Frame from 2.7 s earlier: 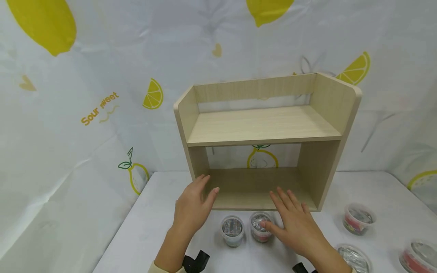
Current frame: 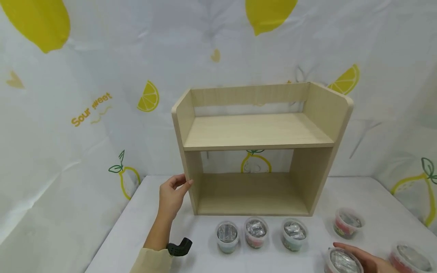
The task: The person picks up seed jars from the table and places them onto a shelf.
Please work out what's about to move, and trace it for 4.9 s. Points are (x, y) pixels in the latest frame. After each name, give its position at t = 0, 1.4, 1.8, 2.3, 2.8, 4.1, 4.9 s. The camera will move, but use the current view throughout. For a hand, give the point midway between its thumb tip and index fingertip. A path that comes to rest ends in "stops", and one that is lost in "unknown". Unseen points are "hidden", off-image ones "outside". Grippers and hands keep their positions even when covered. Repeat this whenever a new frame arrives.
clear seed jar with red label: (343, 263) hidden (318, 171) (256, 129) (220, 118) (206, 122) (204, 122)

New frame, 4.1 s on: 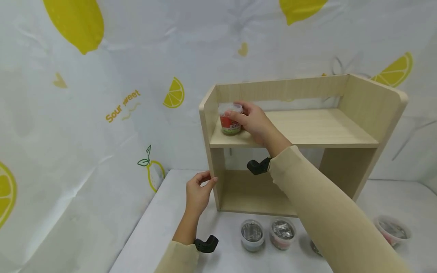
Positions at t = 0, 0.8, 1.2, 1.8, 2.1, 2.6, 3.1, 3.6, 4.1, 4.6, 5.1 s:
clear seed jar with teal label: (315, 246) (315, 246) (315, 246) (315, 246) (315, 246) (315, 246) (315, 246) (315, 246) (315, 246) (315, 246) (322, 234)
right hand: (235, 105) (232, 110) (233, 108) (233, 108) (237, 106) (254, 111) (301, 144) (334, 196) (335, 213) (332, 222) (329, 231)

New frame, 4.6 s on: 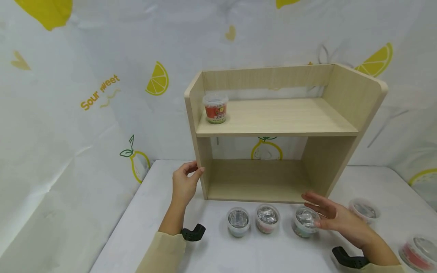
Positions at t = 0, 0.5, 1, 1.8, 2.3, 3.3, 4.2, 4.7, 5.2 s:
right hand: (315, 208) (312, 217) (313, 218) (312, 218) (313, 218) (313, 218) (314, 217) (316, 214) (317, 211)

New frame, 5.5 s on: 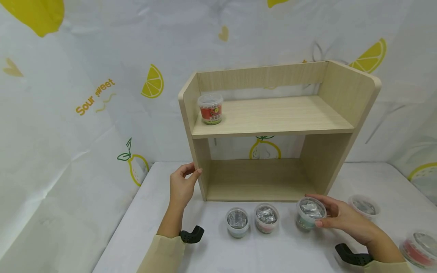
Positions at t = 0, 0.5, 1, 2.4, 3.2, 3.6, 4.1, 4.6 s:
clear seed jar with teal label: (310, 214) (313, 209) (317, 205) (329, 191) (329, 177) (325, 165) (319, 147) (305, 127)
right hand: (317, 208) (320, 204) (324, 201) (340, 185) (339, 169) (335, 157) (330, 137) (315, 116)

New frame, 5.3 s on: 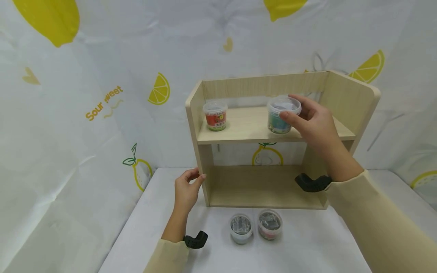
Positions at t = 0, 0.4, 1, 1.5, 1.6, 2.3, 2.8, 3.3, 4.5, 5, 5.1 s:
clear seed jar with teal label: (283, 114) (275, 106) (271, 110) (269, 112) stops
right hand: (291, 104) (281, 95) (276, 97) (274, 100) (274, 101) (273, 103) (272, 103) (274, 103) (289, 121) (297, 152) (297, 158)

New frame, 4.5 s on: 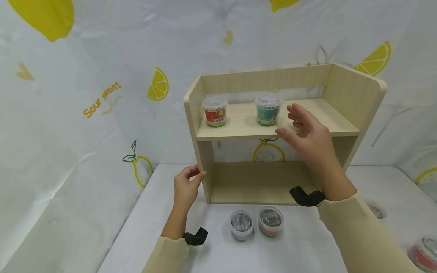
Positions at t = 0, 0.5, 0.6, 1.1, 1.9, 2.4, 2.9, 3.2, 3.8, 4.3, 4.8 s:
right hand: (291, 117) (299, 149) (299, 155) (299, 172) (290, 181) (283, 193) (277, 205) (276, 211) (276, 217) stops

